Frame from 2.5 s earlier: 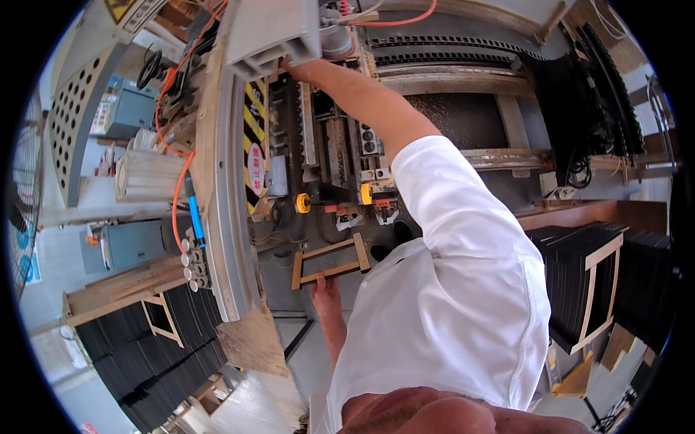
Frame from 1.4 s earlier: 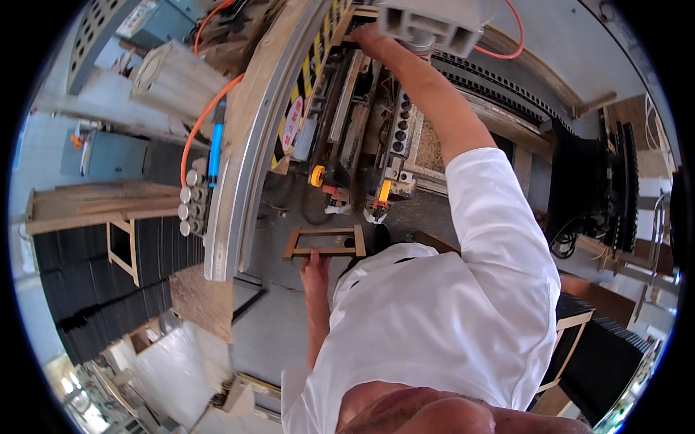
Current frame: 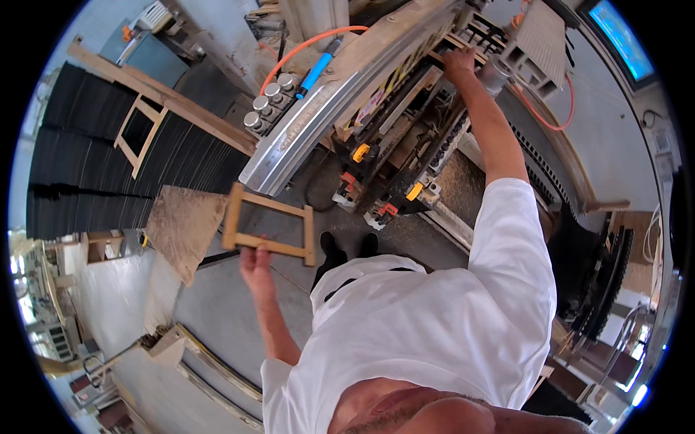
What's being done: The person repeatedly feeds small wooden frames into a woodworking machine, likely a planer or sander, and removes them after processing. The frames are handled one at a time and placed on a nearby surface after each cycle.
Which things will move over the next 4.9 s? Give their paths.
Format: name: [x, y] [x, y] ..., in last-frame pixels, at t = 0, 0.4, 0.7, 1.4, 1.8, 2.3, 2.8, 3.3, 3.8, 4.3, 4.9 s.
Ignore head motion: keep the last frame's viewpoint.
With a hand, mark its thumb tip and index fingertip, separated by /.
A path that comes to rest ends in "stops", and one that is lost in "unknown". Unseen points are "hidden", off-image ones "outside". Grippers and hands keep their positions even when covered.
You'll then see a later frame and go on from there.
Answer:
small wooden frame: [270, 225] [136, 214] [124, 160] [134, 135] stops
small wooden frame: [456, 50] [458, 63] [458, 63] [458, 63] [458, 63] [458, 63] [458, 63] [458, 75] [436, 126] [414, 168] [334, 212]
small wooden frame: [514, 395] [514, 395] [514, 395] [514, 395] [514, 395] [517, 390] [544, 358] [514, 227] [447, 125] [444, 105] [445, 79]
left hand: [260, 247]/[255, 237] [123, 248]/[122, 233] [106, 183]/[110, 175] [115, 167]/[120, 161] [304, 217]/[312, 222] [385, 151]/[389, 158] [435, 67]/[434, 78] [439, 74]/[429, 78] [412, 146]/[417, 138] [382, 174]/[385, 164] [307, 226]/[311, 215]
right hand: [447, 65]/[445, 57] [364, 175]/[370, 164] [340, 247]/[344, 237] [355, 265]/[361, 257] [498, 348]/[513, 345] [504, 394]/[511, 393] [507, 386]/[520, 383] [489, 261]/[498, 252] [433, 149]/[437, 136] [432, 123]/[435, 111] [438, 91]/[435, 81]

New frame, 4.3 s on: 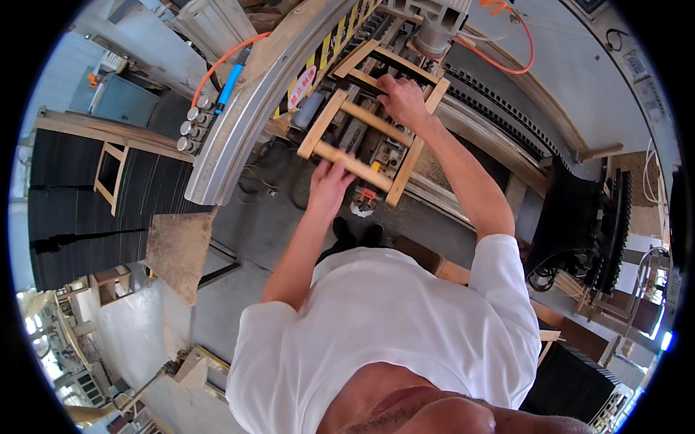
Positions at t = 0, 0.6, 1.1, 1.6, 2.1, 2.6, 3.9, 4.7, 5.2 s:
small wooden frame: [359, 148] [295, 207] [270, 218] [281, 219] [292, 224] [292, 216] [116, 206] [113, 168] [109, 176]
small wooden frame: [391, 78] [392, 53] [403, 35] [401, 31] [393, 47] [397, 48] [395, 18] [400, 30] [400, 30]
left hand: [339, 161]/[343, 151] [278, 225]/[281, 215] [259, 231]/[261, 224] [271, 230]/[270, 226] [278, 231]/[278, 227] [281, 224]/[280, 221] [101, 243]/[103, 231] [121, 178]/[110, 171] [124, 195]/[116, 188]
right hand: [382, 99]/[383, 86] [386, 66]/[382, 58] [394, 44]/[390, 40] [393, 38]/[387, 33] [386, 40]/[382, 36] [391, 40]/[387, 36] [354, 48]/[358, 40] [348, 218]/[351, 212] [428, 292]/[436, 288]

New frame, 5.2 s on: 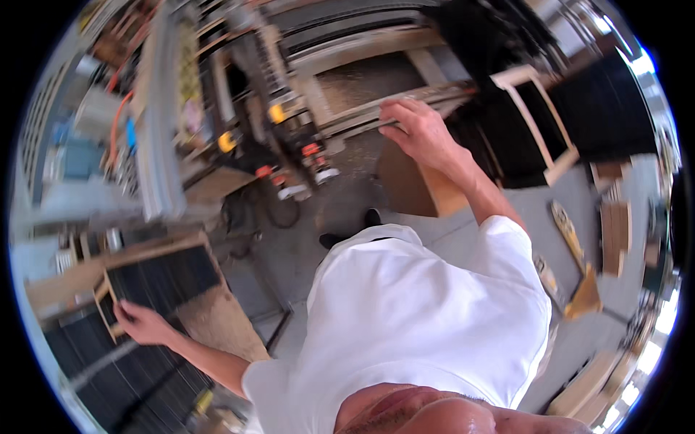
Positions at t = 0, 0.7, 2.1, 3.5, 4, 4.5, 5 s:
small wooden frame: [220, 33] [220, 33] [237, 68] [240, 205] [244, 206] [250, 205] [255, 203]
small wooden frame: [534, 123] [540, 103] [245, 58] [226, 53] [225, 42] [220, 38] [218, 37]
left hand: [126, 298]/[119, 301] [240, 96]/[244, 95] [247, 95]/[245, 90] [255, 232]/[254, 223] [250, 237]/[250, 231] [261, 235]/[259, 230] [268, 228]/[265, 225]
right hand: [391, 130]/[391, 118] [542, 141]/[546, 133] [262, 77]/[258, 71] [231, 66]/[225, 64] [225, 52]/[222, 52] [222, 46]/[215, 45] [218, 45]/[209, 46]

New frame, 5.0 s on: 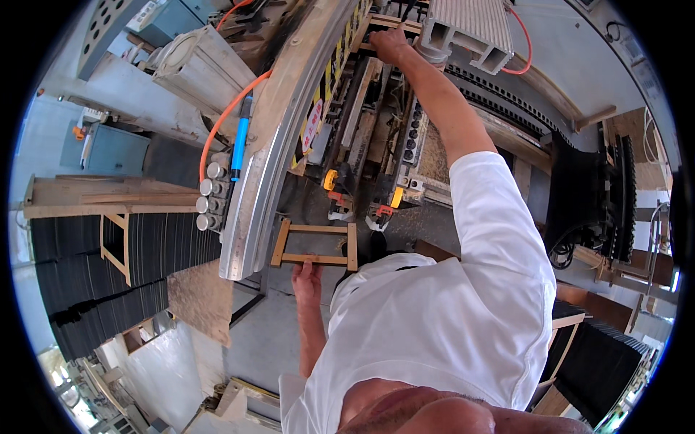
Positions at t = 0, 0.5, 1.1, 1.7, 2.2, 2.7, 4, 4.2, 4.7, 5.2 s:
small wooden frame: [315, 244] [314, 250] [263, 272] [113, 253] [113, 238] stops
small wooden frame: [391, 36] [396, 33] [397, 28] [399, 41] [399, 41] [399, 41] [399, 41] [399, 45] [401, 81] [391, 112]
small wooden frame: [561, 347] [561, 347] [561, 347] [561, 347] [561, 347] [561, 347] [565, 324] [550, 292] [485, 159] [406, 107]
left hand: [307, 260]/[306, 253] [309, 266]/[306, 260] [264, 295]/[261, 286] [107, 283]/[107, 270] [108, 251]/[104, 250] [130, 234]/[114, 225] [385, 69]/[386, 76] [388, 48]/[390, 60] [387, 94]/[388, 98] [377, 131]/[380, 126]
right hand: [386, 45]/[377, 36] [388, 45]/[379, 39] [394, 45]/[389, 39] [354, 127]/[356, 113] [385, 232]/[388, 225] [411, 270]/[416, 261] [535, 362]/[544, 361] [520, 339]/[529, 336] [480, 204]/[484, 197] [404, 141]/[408, 132]

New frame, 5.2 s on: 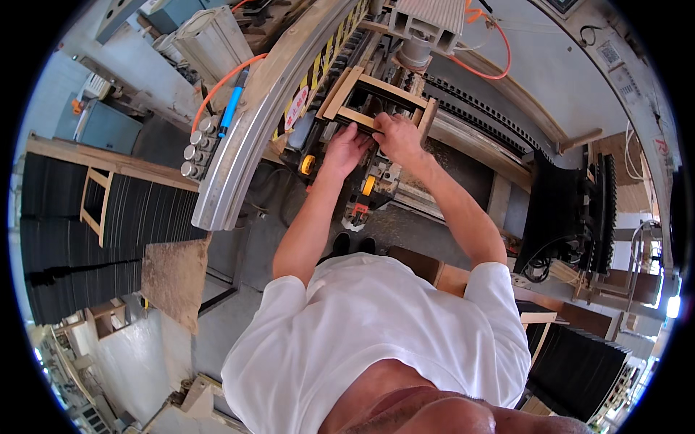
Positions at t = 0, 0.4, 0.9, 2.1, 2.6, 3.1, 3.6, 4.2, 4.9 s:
small wooden frame: [367, 106] [350, 175] [293, 225] [292, 220] [289, 235] [236, 249] [92, 256] [93, 203] [93, 203]
small wooden frame: [382, 103] [375, 80] [376, 63] [378, 46] [380, 41] [390, 32] [386, 43] stops
small wooden frame: [538, 336] [538, 336] [538, 336] [538, 336] [538, 336] [538, 336] [538, 336] [538, 336] [511, 391]
left hand: [354, 126]/[358, 122] [326, 191]/[331, 181] [272, 245]/[277, 235] [280, 236]/[282, 232] [281, 249]/[280, 245] [235, 275]/[233, 265] [88, 278]/[90, 264] [78, 225]/[86, 225] [305, 242]/[311, 241]
right hand: [378, 135]/[382, 126] [374, 102]/[375, 94] [373, 80]/[371, 75] [373, 56]/[369, 55] [372, 52]/[364, 46] [382, 52]/[382, 49] [327, 113]/[332, 107] [355, 230]/[356, 226] [508, 339]/[518, 339]

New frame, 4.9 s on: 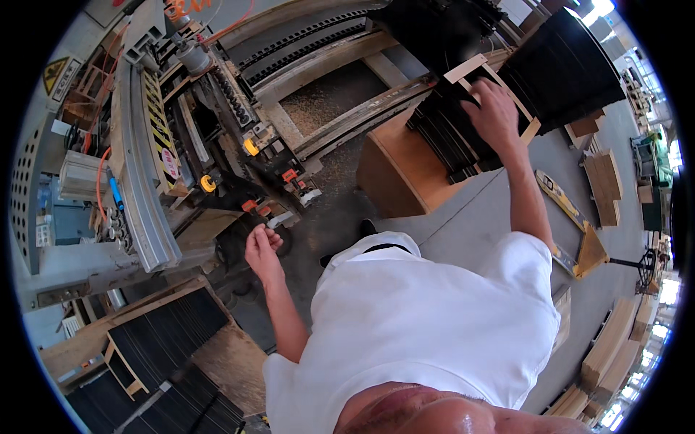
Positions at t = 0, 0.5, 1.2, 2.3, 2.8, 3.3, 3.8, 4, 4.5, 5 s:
small wooden frame: [179, 74] [179, 74] [181, 80] [202, 118] [228, 188] [231, 240] [232, 265] [237, 264] [249, 254] [255, 262]
small wooden frame: [492, 100] [479, 79] [408, 71] [209, 105] [192, 98] [183, 82] [186, 75] [185, 75] [181, 77] [177, 81]
left hand: [258, 229]/[263, 225] [230, 183]/[236, 180] [183, 90]/[194, 95] [215, 137]/[215, 132] [247, 222]/[243, 215] [251, 265]/[248, 260] [246, 285]/[245, 280] [249, 283]/[248, 280] [262, 272]/[261, 270] [269, 274]/[268, 273]
right hand: [466, 104]/[473, 95] [486, 106]/[486, 95] [413, 104]/[400, 85] [222, 114]/[213, 110] [202, 109]/[195, 108] [186, 92]/[180, 90] [188, 86]/[183, 87] [188, 86]/[182, 87] [183, 86]/[179, 90] [183, 85]/[177, 89]

